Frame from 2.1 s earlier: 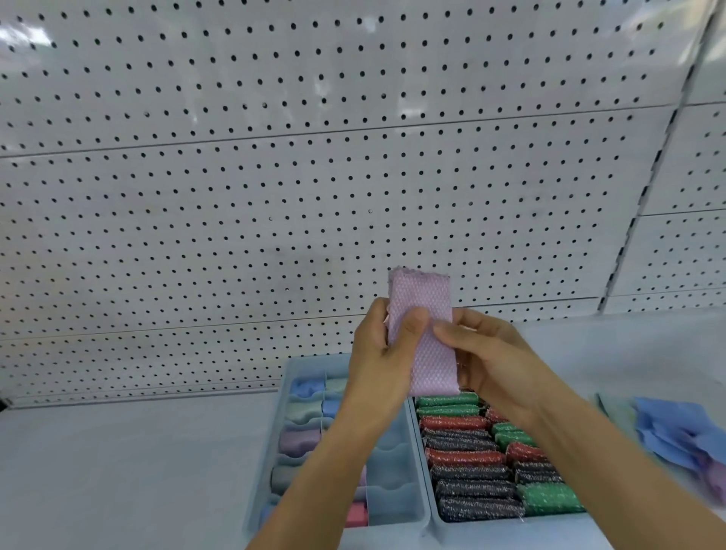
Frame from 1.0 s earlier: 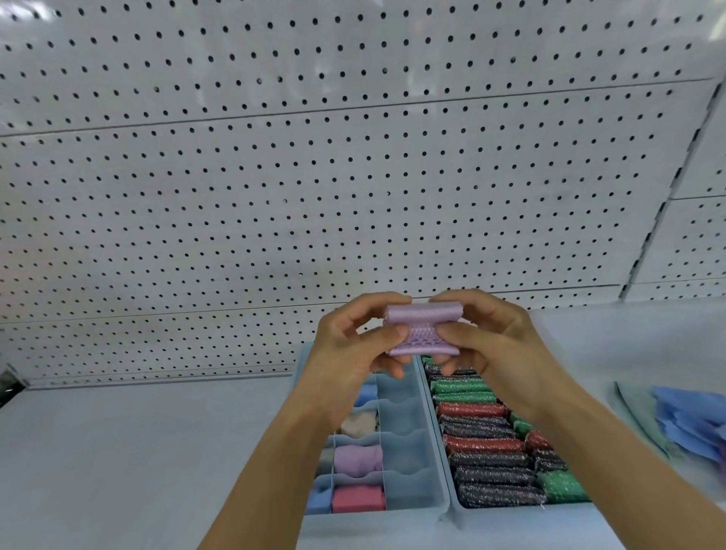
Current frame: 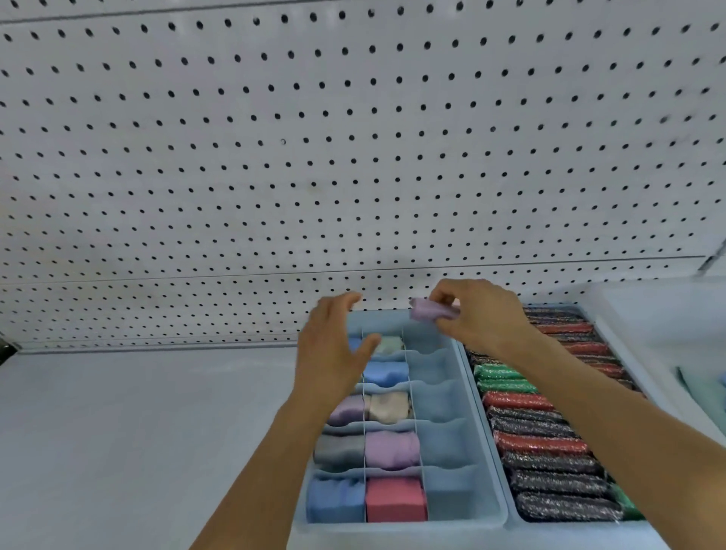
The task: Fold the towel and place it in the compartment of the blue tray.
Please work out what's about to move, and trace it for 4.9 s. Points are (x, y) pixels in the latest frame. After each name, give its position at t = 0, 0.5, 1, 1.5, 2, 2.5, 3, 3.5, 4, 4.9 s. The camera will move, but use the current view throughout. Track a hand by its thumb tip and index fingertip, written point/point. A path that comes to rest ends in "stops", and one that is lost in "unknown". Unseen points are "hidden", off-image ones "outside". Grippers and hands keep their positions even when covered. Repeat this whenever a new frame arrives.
lilac towel: (432, 310) (411, 340) (418, 341) stops
pale green towel: (708, 397) (708, 397) (708, 397) (708, 397) (708, 419) outside (706, 337) (656, 278) (581, 332) (604, 323)
left hand: (373, 335)/(359, 296) (320, 365)/(306, 329) (319, 366)/(307, 332) (354, 364)/(331, 336) outside/(725, 393) outside/(704, 345) outside/(719, 252) (660, 311)/(640, 334) (563, 299)/(573, 330) (626, 300)/(602, 311)
right hand: (437, 315)/(432, 304) (429, 330)/(421, 331) (431, 337)/(435, 332) (455, 346)/(446, 342) outside (717, 357)/outside outside outside (671, 269)/(676, 265) (618, 286)/(600, 282)

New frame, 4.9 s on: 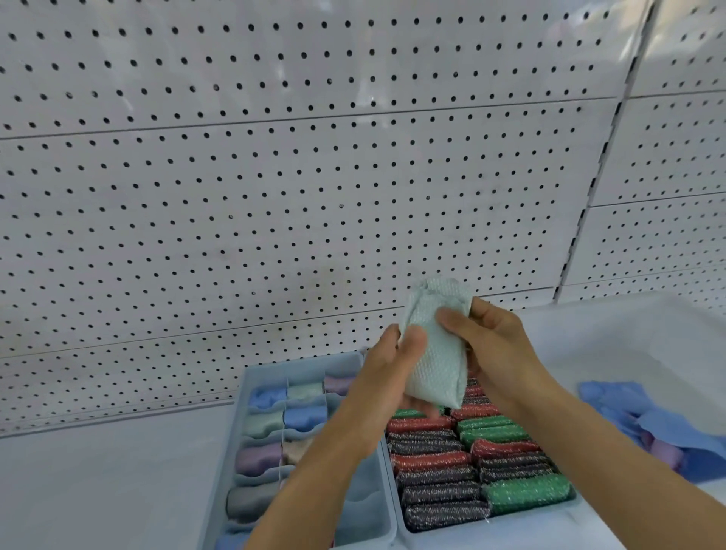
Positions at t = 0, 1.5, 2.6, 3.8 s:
pale green towel: (437, 342) (374, 375) (315, 399) (351, 415)
left hand: (426, 321)/(438, 333) (371, 372)/(374, 361) (254, 432)/(232, 400) (321, 409)/(303, 383)
right hand: (440, 313)/(431, 311) (406, 373)/(396, 355) (348, 392)/(338, 384) (482, 349)/(477, 344)

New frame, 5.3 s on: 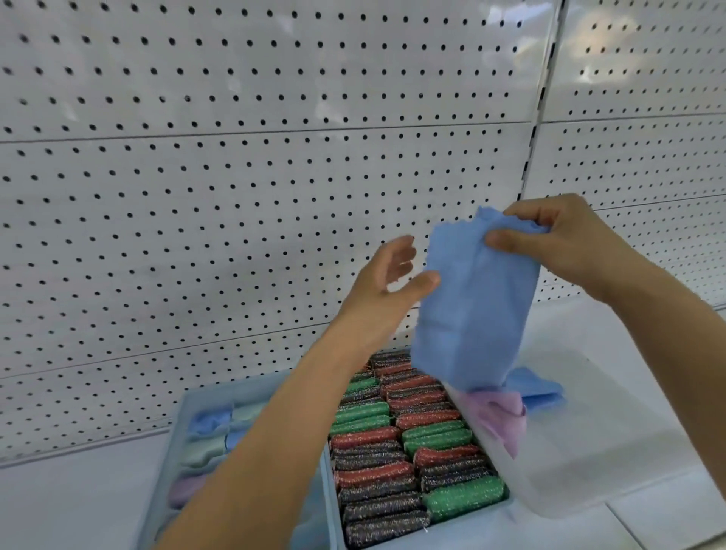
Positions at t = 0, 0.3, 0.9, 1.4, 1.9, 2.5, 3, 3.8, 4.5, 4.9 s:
blue towel: (476, 301) (456, 315) (427, 339) (415, 359) (386, 342) (369, 353) (358, 353) (352, 317) (331, 359) (335, 362)
left hand: (437, 275)/(416, 238) (445, 266)/(438, 234) (392, 317)/(378, 291) (355, 283)/(352, 281) (348, 308)/(352, 280) (313, 278)/(314, 280) (308, 286)/(307, 285) (343, 297)/(333, 274) (286, 319)/(337, 335) (316, 342)/(343, 340)
right hand: (490, 237)/(507, 248) (463, 253)/(480, 266) (419, 274)/(432, 284) (405, 285)/(390, 258) (411, 269)/(410, 263) (397, 259)/(401, 263) (374, 278)/(389, 290) (338, 242)/(339, 241) (344, 370)/(326, 362) (352, 405)/(321, 378)

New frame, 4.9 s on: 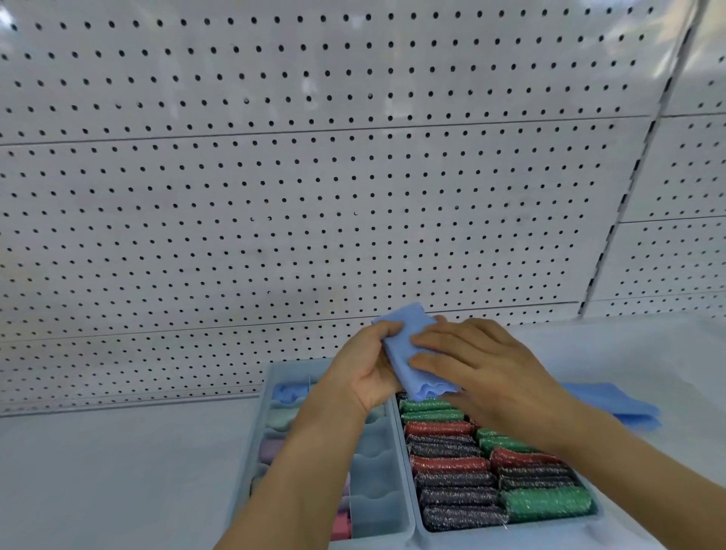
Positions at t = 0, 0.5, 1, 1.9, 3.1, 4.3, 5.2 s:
blue towel: (415, 352) (436, 349) (436, 354) (407, 349) (355, 441) (369, 442) (369, 442)
blue towel: (615, 404) (615, 404) (615, 404) (615, 404) (615, 404) (594, 362) (581, 352)
left hand: (406, 329)/(430, 330) (434, 313)/(440, 319) (394, 321)/(426, 319) (374, 340)/(393, 344) (265, 454)/(264, 400) (517, 401)/(506, 371) (441, 304)/(445, 316)
right hand: (441, 392)/(416, 362) (438, 303)/(424, 313) (451, 324)/(440, 323) (428, 343)/(416, 342) (375, 431)/(369, 432) (578, 358)/(596, 369) (426, 368)/(443, 312)

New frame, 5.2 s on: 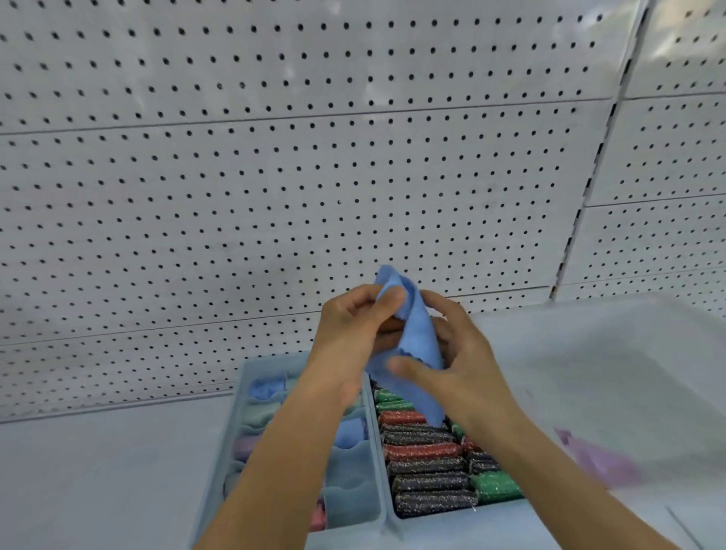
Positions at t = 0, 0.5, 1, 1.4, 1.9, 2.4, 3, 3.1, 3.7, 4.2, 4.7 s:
blue towel: (411, 340) (396, 346) (375, 344) (396, 324) (383, 318) (371, 343) (360, 329) (367, 338) (366, 374) (358, 360) (376, 363)
left hand: (403, 293)/(408, 305) (297, 303)/(317, 305) (272, 294)/(271, 314) (284, 334)/(284, 294) (245, 341)/(250, 312) (341, 298)/(349, 270) (368, 325)/(381, 337) (367, 328)/(384, 345) (349, 336)/(370, 342) (357, 336)/(370, 333) (332, 314)/(379, 335)
right hand: (388, 358)/(405, 301) (478, 296)/(463, 332) (438, 338)/(429, 328) (482, 300)/(459, 283) (494, 283)/(485, 290) (409, 245)/(349, 233) (380, 246)/(358, 212) (384, 250)/(376, 224) (380, 345)/(376, 343) (374, 441)/(372, 400) (381, 350)/(372, 344)

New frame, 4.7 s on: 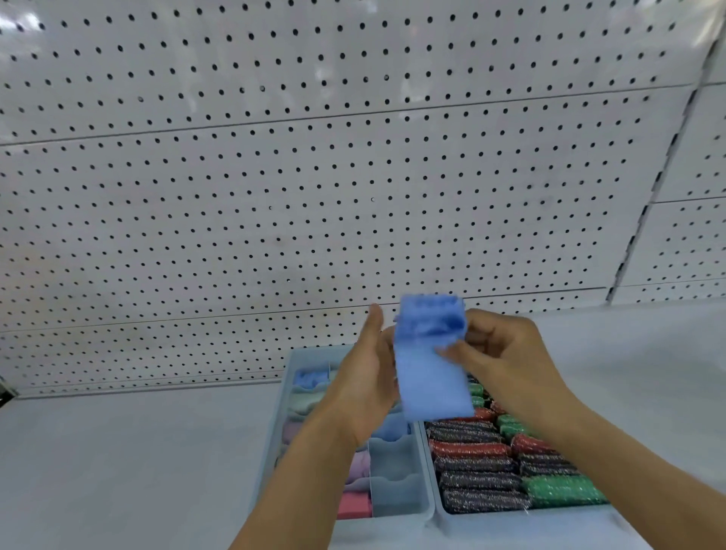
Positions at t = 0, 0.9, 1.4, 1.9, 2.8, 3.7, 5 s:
blue towel: (432, 357) (429, 365) (397, 357) (374, 408) (375, 463) (395, 462) (395, 462)
pink towel: (667, 478) (667, 478) (667, 478) (667, 478) hidden (651, 462) (462, 326)
left hand: (388, 307)/(432, 331) (419, 346)/(431, 344) (377, 354)/(399, 344) (359, 411)/(378, 377) (300, 445)/(294, 406) (500, 420)/(495, 397) (439, 284)/(442, 276)
right hand: (437, 345)/(429, 338) (460, 338)/(432, 348) (425, 349)/(417, 349) (379, 418)/(373, 397) (390, 448)/(390, 454) (690, 490)/(685, 484) (447, 230)/(466, 243)

